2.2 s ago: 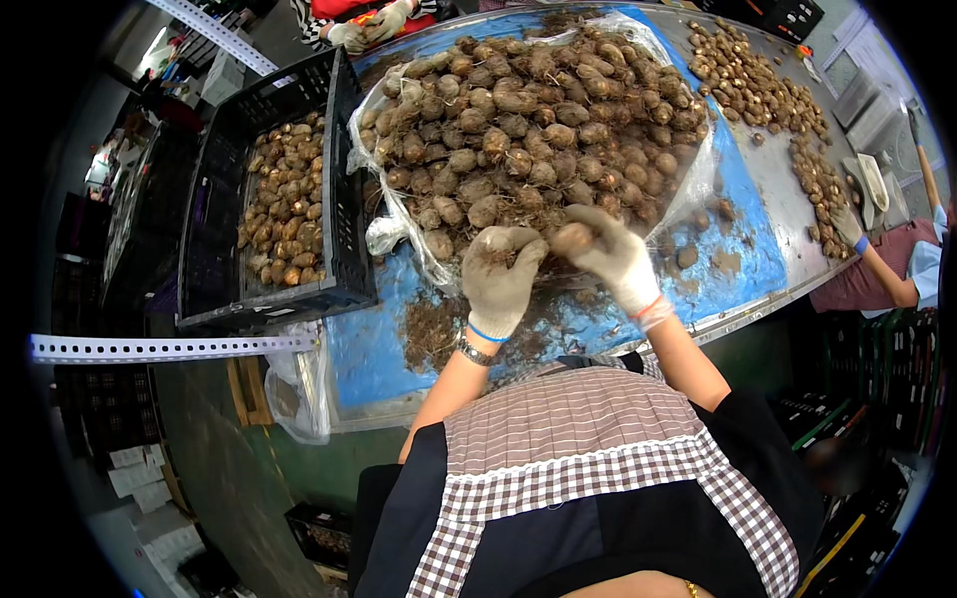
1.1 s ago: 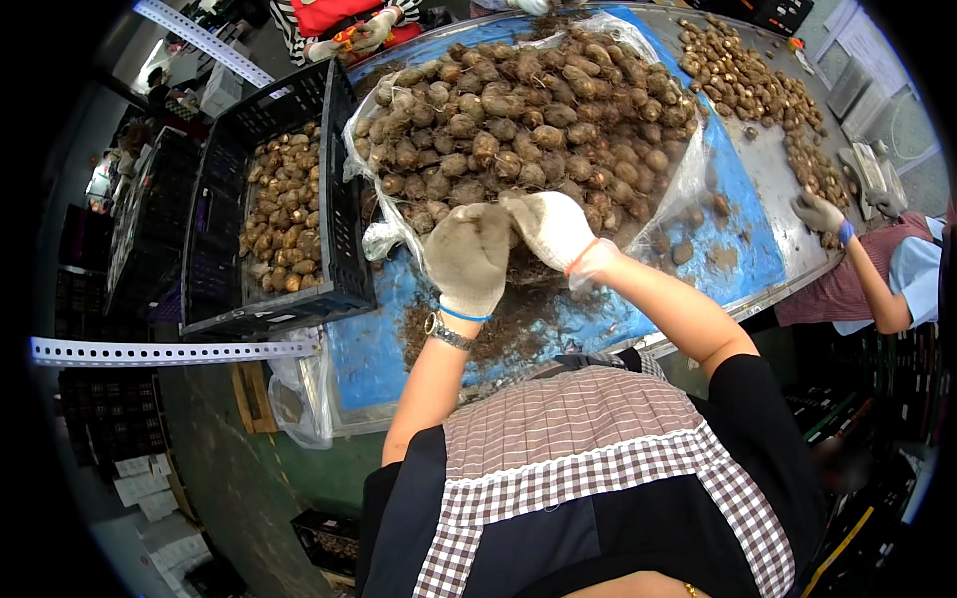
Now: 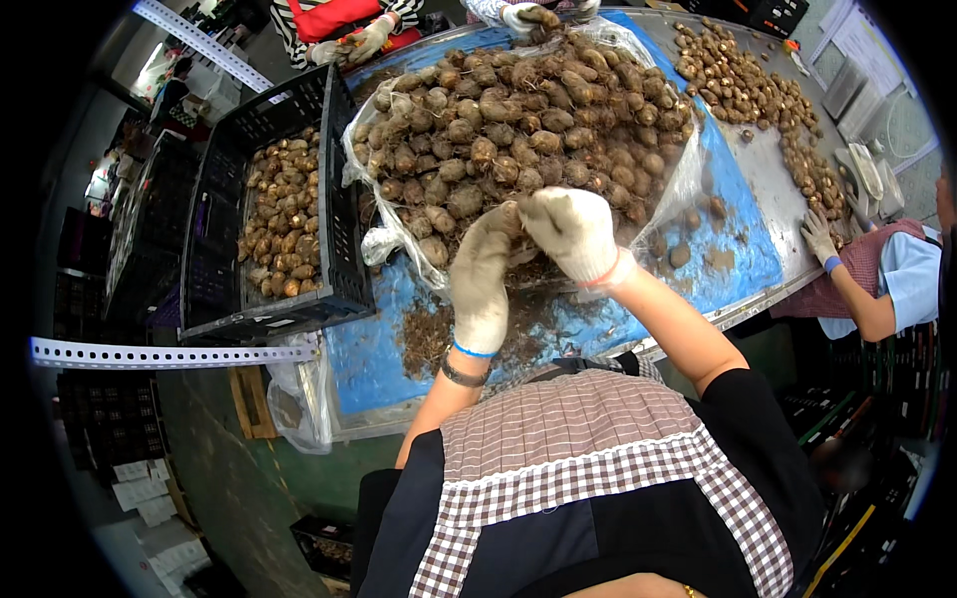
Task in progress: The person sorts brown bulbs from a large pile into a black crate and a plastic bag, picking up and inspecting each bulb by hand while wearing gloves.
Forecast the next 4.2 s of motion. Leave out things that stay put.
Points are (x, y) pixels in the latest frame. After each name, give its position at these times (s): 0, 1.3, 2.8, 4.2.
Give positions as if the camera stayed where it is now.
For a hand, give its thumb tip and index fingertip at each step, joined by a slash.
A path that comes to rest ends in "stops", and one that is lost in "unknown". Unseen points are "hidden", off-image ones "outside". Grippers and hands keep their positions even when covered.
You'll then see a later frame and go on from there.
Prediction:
brown taro bulb: (516, 221) (505, 203) (480, 212) (513, 233)
left hand: (500, 238)/(499, 205) (481, 222)/(506, 202) (480, 242)/(471, 195) (519, 256)/(487, 205)
right hand: (518, 213)/(526, 214) (520, 216)/(529, 196) (529, 206)/(530, 195) (536, 196)/(532, 180)

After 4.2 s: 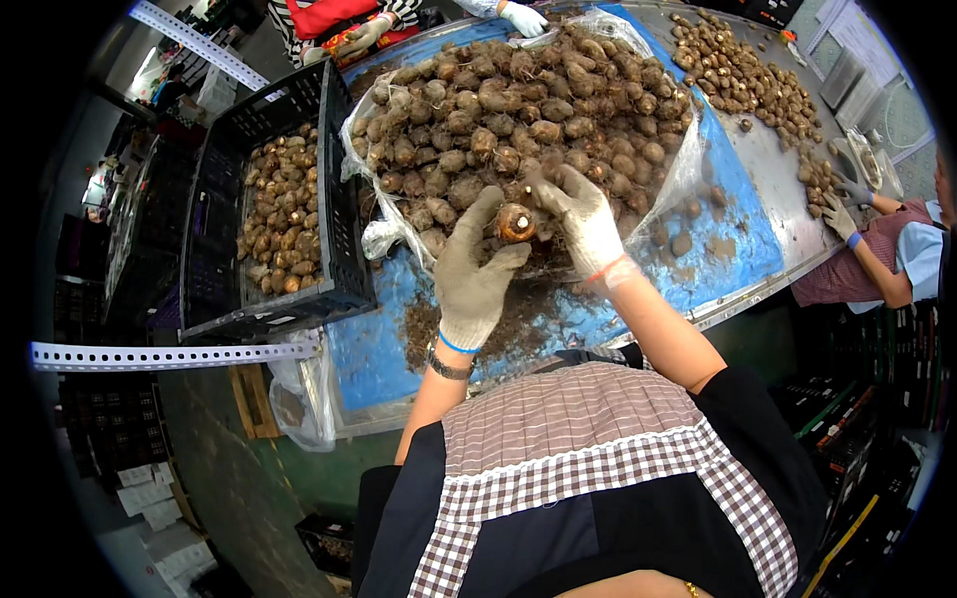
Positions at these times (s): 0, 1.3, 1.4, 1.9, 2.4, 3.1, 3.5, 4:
brown taro bulb: (514, 223) (510, 203) (516, 201) (561, 198) (656, 165) hidden hidden hidden
brown taro bulb with orange tip: (441, 211) (441, 211) (441, 211) (441, 211) hidden hidden (440, 219) (499, 214)
left hand: (521, 245)/(488, 194) (502, 231)/(472, 207) (501, 234)/(469, 212) (486, 213)/(480, 214) (466, 235)/(471, 232) (465, 221)/(437, 191) (448, 228)/(432, 199) (498, 231)/(484, 181)
right hand: (537, 185)/(532, 170) (520, 215)/(518, 176) (534, 211)/(531, 171) (575, 198)/(561, 176) (672, 188)/(663, 122) (690, 161)/(674, 150) (602, 198)/(586, 192) (499, 215)/(495, 193)

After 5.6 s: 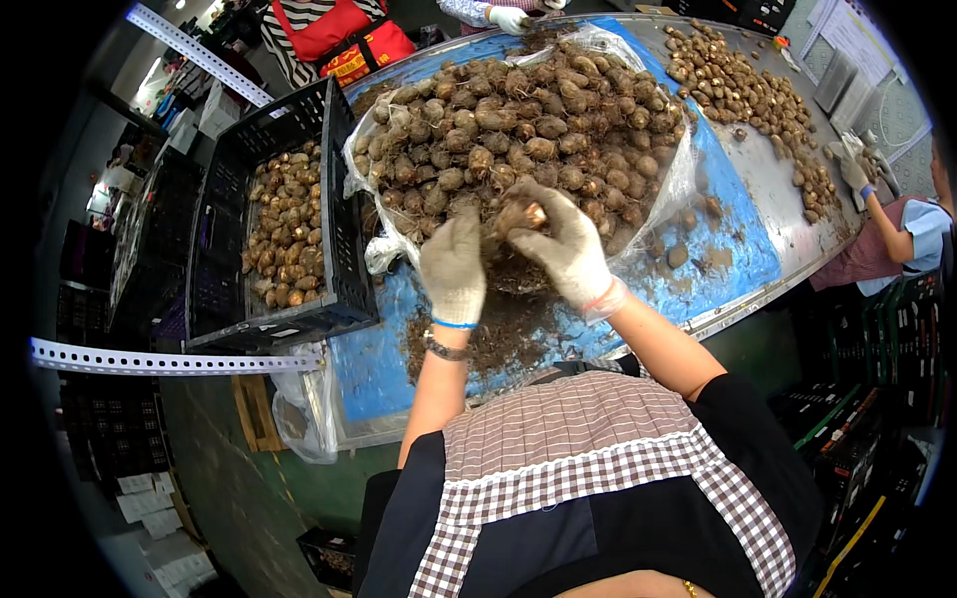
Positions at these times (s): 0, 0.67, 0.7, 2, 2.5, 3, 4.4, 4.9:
pale brown taro bulb: hidden hidden hidden (434, 256) (434, 256) (434, 256) (481, 255) (501, 235)
left hand: (468, 215)/(472, 229) (440, 225)/(443, 223) (449, 228)/(448, 221) (513, 231)/(501, 230) (495, 221)/(519, 230) (478, 222)/(521, 241) (459, 253)/(466, 231) (503, 246)/(492, 217)
right hand: (514, 238)/(521, 191) (530, 242)/(540, 187) (531, 240)/(539, 188) (516, 228)/(510, 194) (514, 227)/(512, 186) (529, 222)/(531, 196) (487, 273)/(476, 218) (517, 220)/(507, 206)

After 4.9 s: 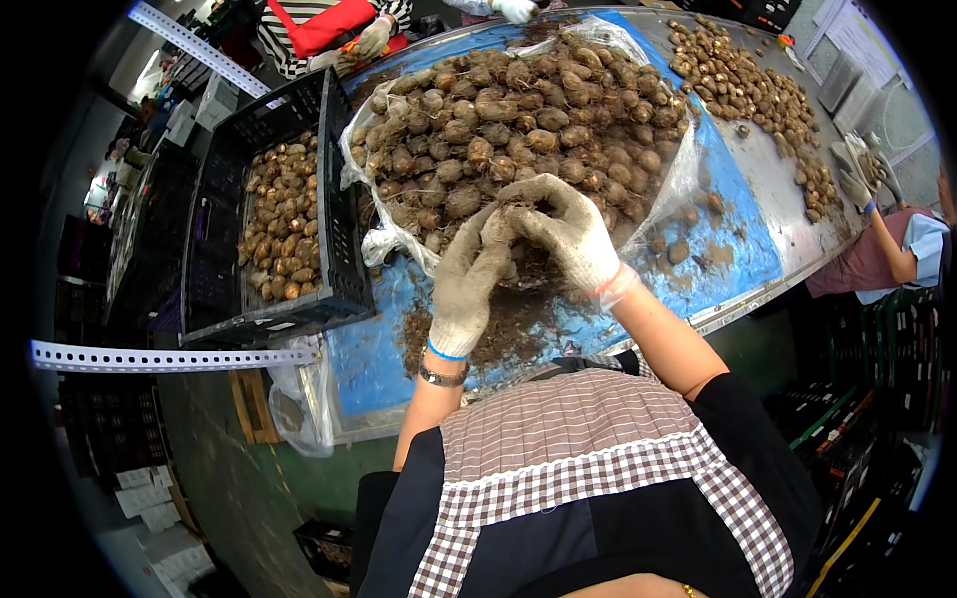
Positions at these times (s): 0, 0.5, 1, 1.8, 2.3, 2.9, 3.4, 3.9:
pale brown taro bulb: (499, 229) (502, 220) (515, 230) (504, 232) (495, 209) (512, 234) hidden hidden
left hand: (502, 239)/(491, 210) (493, 239)/(485, 204) (502, 246)/(491, 213) (506, 248)/(481, 213) (498, 226)/(492, 221) (511, 242)/(508, 252) (496, 260)/(501, 257) (518, 268)/(522, 256)
right hand: (516, 213)/(507, 199) (527, 227)/(528, 206) (531, 187)/(537, 184) (521, 227)/(513, 205) (503, 229)/(505, 193) (511, 222)/(500, 217) (661, 159)/(677, 147) (655, 153)/(651, 141)

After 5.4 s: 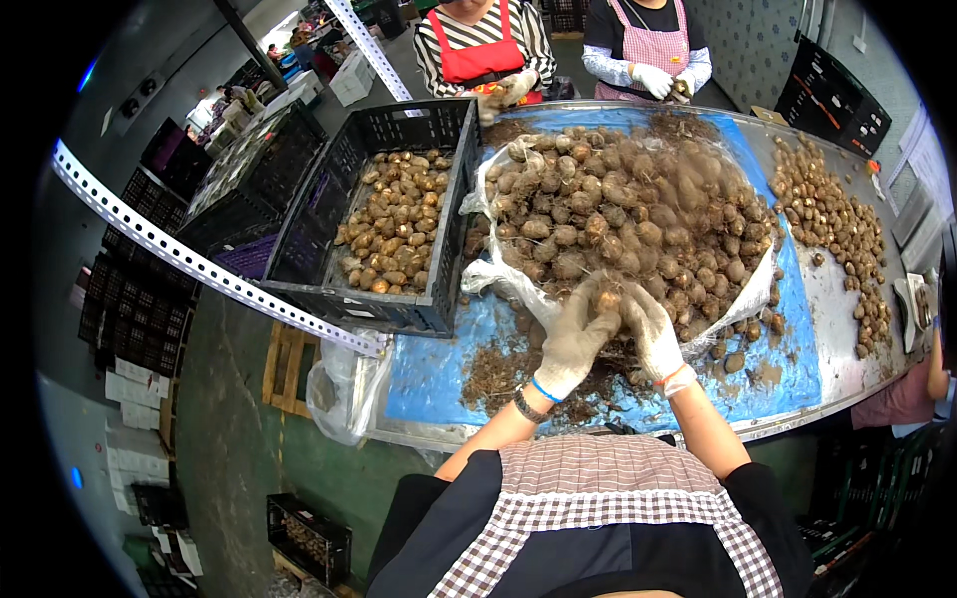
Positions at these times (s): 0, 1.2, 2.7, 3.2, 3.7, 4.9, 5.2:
brown taro bulb with white tip: (604, 298) (593, 315) hidden hidden (640, 292) (724, 280) hidden
left hand: (613, 311)/(591, 278) (602, 317)/(586, 312) (567, 309)/(582, 341) (574, 323)/(580, 343) (636, 312)/(620, 285) (616, 333)/(606, 300) (614, 344)/(611, 330)
right hand: (625, 302)/(617, 286) (589, 299)/(584, 296) (579, 324)/(573, 295) (586, 328)/(584, 307) (664, 276)/(649, 264) (732, 289)/(718, 273) (731, 269)/(738, 254)

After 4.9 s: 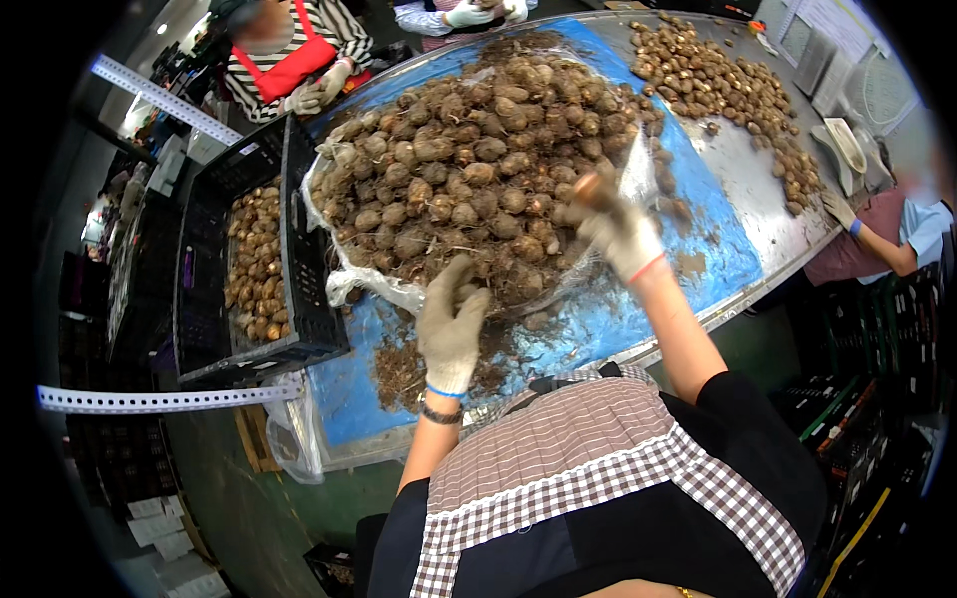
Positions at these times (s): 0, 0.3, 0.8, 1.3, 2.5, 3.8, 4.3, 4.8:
hairy brown taro bulb: hidden hidden (512, 228) (480, 252) (472, 255) hidden (454, 258) (467, 254)
left hand: (480, 294)/(458, 263) (485, 304)/(480, 289) (496, 268)/(490, 237) (474, 268)/(469, 249) (466, 267)/(469, 262) (455, 271)/(458, 271) (434, 258)/(454, 265) (470, 267)/(442, 239)
right hand: (599, 197)/(581, 183) (603, 172)/(609, 153) (535, 228)/(518, 201) (493, 248)/(481, 230) (487, 290)/(477, 244) (457, 272)/(451, 252) (463, 250)/(454, 218) (490, 219)/(460, 235)

